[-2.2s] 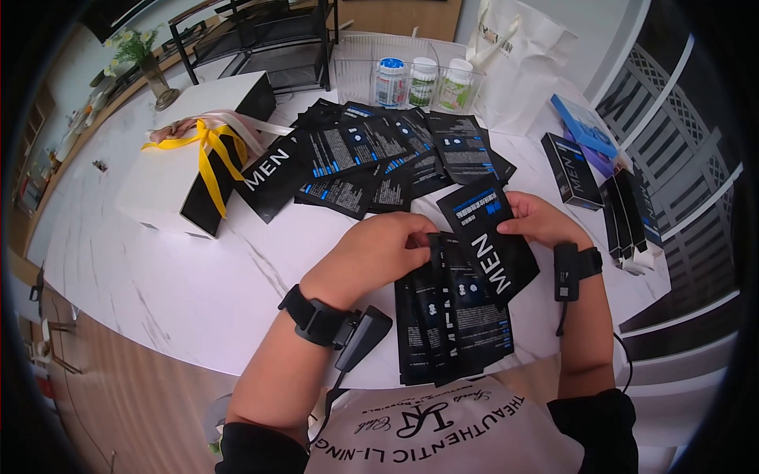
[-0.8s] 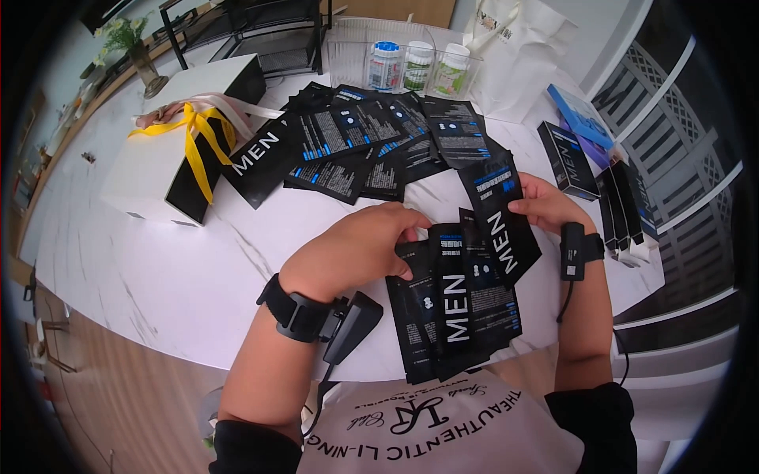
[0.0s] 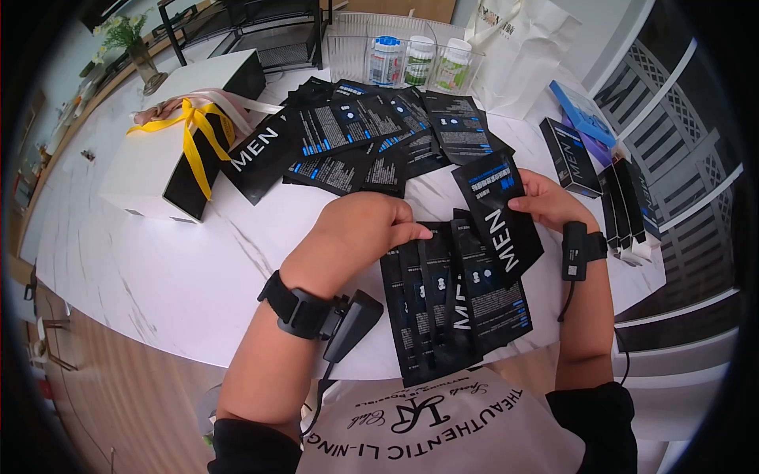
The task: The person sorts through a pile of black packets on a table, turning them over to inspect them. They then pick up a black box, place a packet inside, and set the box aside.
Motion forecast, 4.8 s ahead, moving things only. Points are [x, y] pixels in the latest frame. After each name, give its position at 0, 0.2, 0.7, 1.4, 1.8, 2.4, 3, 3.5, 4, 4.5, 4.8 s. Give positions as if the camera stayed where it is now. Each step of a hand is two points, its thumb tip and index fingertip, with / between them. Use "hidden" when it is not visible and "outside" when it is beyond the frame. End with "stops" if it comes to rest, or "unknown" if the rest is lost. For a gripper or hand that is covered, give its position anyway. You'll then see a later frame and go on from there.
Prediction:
black MEN packet: [499, 218] [499, 219] [502, 229] [470, 289] [467, 295] [444, 300] stops
black MEN packet: [457, 127] [457, 127] [457, 127] [457, 127] [457, 127] [457, 127] [459, 121] [466, 107] [421, 30] [477, 57] [510, 78]
left hand: [426, 235]/[395, 236] [420, 236]/[398, 231] [410, 242]/[409, 230] [436, 235]/[426, 206] [437, 266]/[436, 218] [438, 253]/[445, 228] [429, 209]/[430, 195] [465, 70]/[456, 80] [433, 33]/[427, 41] [508, 22]/[498, 7] [532, 25]/[517, 12]
right hand: [509, 206]/[494, 182] [509, 207]/[494, 183] [515, 213]/[501, 186] [491, 256]/[480, 214] [486, 267]/[496, 228] [480, 161]/[492, 133] [468, 156]/[467, 156] [477, 157]/[481, 145] [482, 123]/[491, 106] [565, 42]/[562, 46] [593, 36]/[583, 29]

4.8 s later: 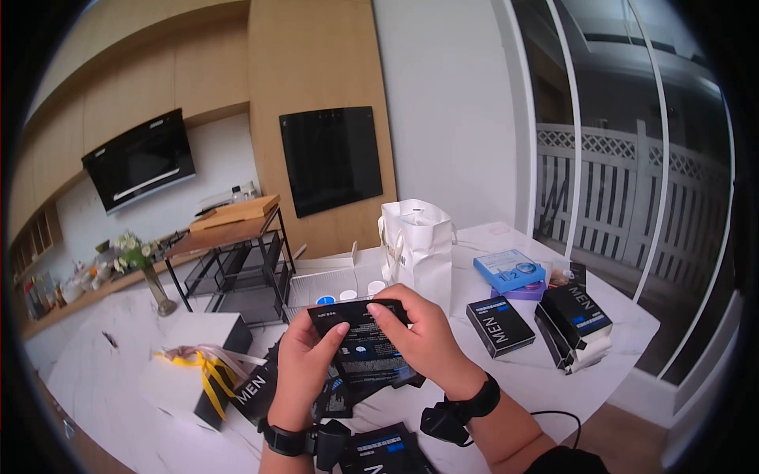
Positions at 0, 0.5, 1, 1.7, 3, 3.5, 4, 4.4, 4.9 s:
black MEN packet: [365, 341] [356, 338] [360, 345] [353, 344] [348, 316] [356, 308] [357, 328] [335, 339] [349, 338]
left hand: [344, 325]/[341, 314] [337, 333]/[332, 323] [346, 343]/[334, 339] [331, 324]/[325, 318] [312, 315]/[317, 315] [328, 322]/[329, 320] [318, 328]/[335, 321] [304, 333]/[323, 313] [311, 332]/[328, 322]
right hand: [375, 312]/[376, 304] [371, 325]/[375, 317] [371, 323]/[377, 315] [365, 330]/[371, 316] [365, 324]/[368, 319] [363, 324]/[368, 319] [376, 321]/[362, 319] [371, 332]/[354, 332] [375, 332]/[356, 337]

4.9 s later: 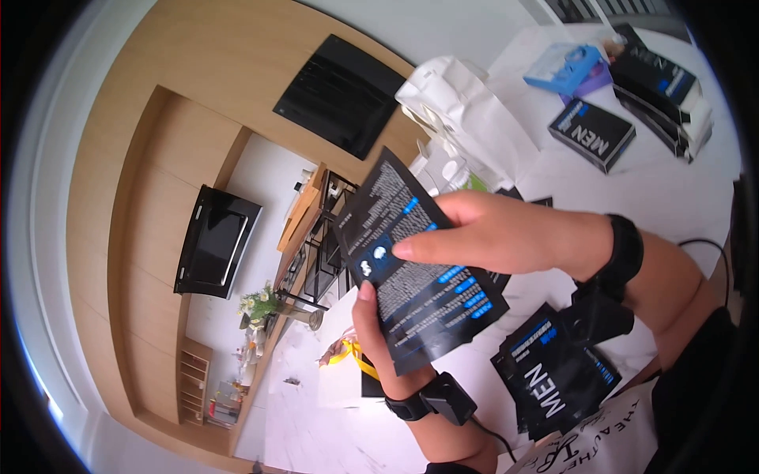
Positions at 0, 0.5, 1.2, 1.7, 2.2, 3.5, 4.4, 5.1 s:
black MEN packet: [413, 261] [399, 259] [402, 239] [389, 247] [357, 253] [372, 192] [360, 234] [411, 286]
left hand: [355, 288]/[380, 260] [363, 286]/[397, 262] [416, 281]/[410, 258] [396, 288]/[389, 264] [376, 284]/[365, 264] [415, 283]/[405, 255] [436, 319]/[425, 289] [365, 275]/[382, 251]
right hand: [404, 253]/[406, 262] [413, 240]/[408, 222] [409, 232]/[394, 205] [397, 248]/[397, 234] [393, 279]/[395, 263] [402, 214]/[407, 216] [397, 248]/[400, 230] [410, 243]/[386, 244]

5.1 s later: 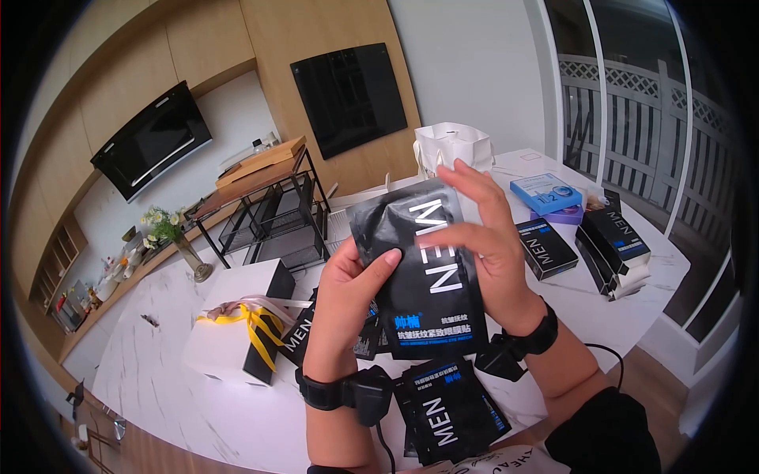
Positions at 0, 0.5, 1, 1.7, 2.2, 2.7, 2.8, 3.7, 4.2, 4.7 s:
black MEN packet: [420, 270] [419, 268] [445, 264] [453, 270] [448, 232] [476, 233] [473, 221] [455, 188] [467, 182] [467, 183]
left hand: [380, 242]/[394, 233] [406, 253]/[399, 239] [410, 259]/[410, 251] [409, 265]/[408, 262] [398, 249]/[395, 236] [426, 276]/[414, 276] [418, 265]/[406, 267] [403, 248]/[400, 251] [411, 257]/[402, 261] [412, 255]/[400, 260]
right hand: [447, 235]/[436, 224] [441, 232]/[440, 222] [441, 237]/[449, 234] [441, 234]/[448, 237] [432, 238]/[436, 212] [465, 221]/[467, 193] [460, 237]/[463, 203] [444, 246]/[444, 219] [458, 251]/[458, 218] [456, 257]/[457, 218]

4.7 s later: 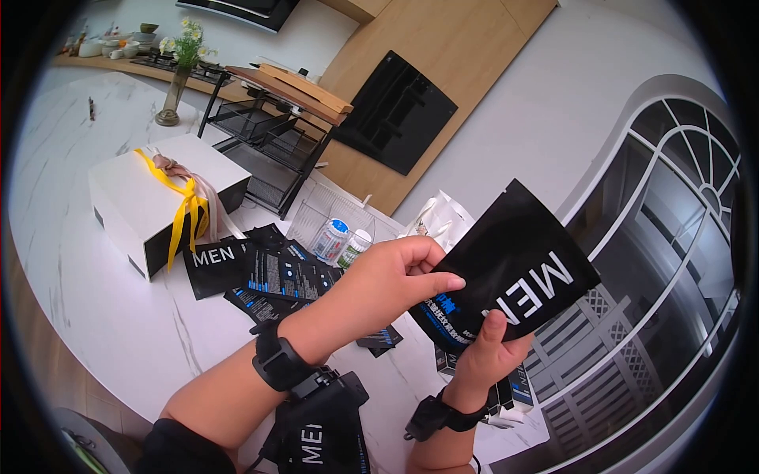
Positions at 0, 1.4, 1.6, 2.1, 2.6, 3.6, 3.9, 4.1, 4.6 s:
black MEN packet: [503, 268] [534, 262] [522, 254] [472, 292] [427, 300] [328, 402] stops
black MEN packet: hidden hidden hidden hidden hidden [366, 299] [366, 299] [369, 307] [389, 302]
left hand: [453, 286]/[437, 282] [454, 288]/[448, 283] [459, 294]/[456, 282] [450, 306]/[436, 297] [436, 268]/[439, 238] [380, 314]/[365, 295] [382, 316]/[369, 299] [381, 318]/[371, 300] [385, 314]/[375, 293]
right hand: [500, 311]/[508, 286] [487, 301]/[500, 283] [495, 289]/[506, 274] [494, 288]/[497, 271] [444, 312]/[448, 281] [356, 326]/[373, 315] [342, 326]/[359, 303] [349, 324]/[354, 310] [405, 297]/[407, 295]

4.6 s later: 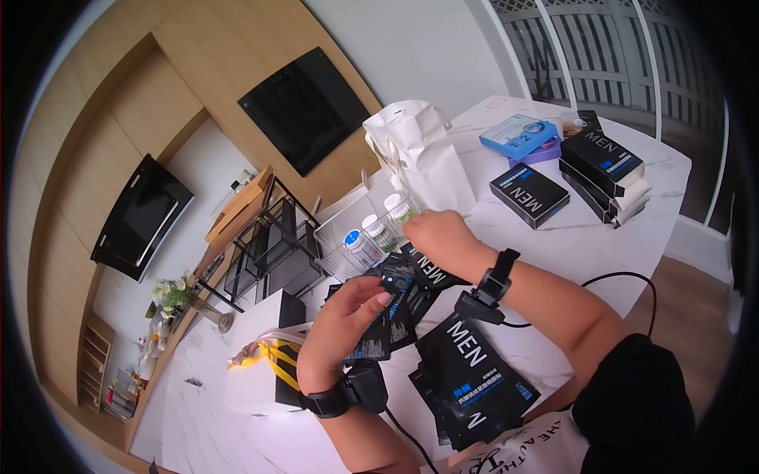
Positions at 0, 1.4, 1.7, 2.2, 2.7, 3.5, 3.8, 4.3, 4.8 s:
black MEN packet: [425, 246] [368, 261] [354, 284] [350, 288] [356, 255] [343, 269] [334, 256] [330, 266] [329, 249]
left hand: [386, 298]/[377, 283] [331, 272]/[325, 267] [315, 273]/[309, 269] [313, 277]/[307, 273] [340, 267]/[325, 252] [318, 276]/[309, 262] [311, 270]/[298, 251] [320, 268]/[311, 258] [320, 269]/[311, 260]
right hand: [416, 241]/[416, 237] [377, 242]/[371, 228] [371, 269]/[373, 263] [371, 273]/[371, 265] [375, 232]/[379, 217] [372, 263]/[372, 244] [369, 266]/[364, 231] [368, 272]/[372, 254] [371, 257]/[377, 238]

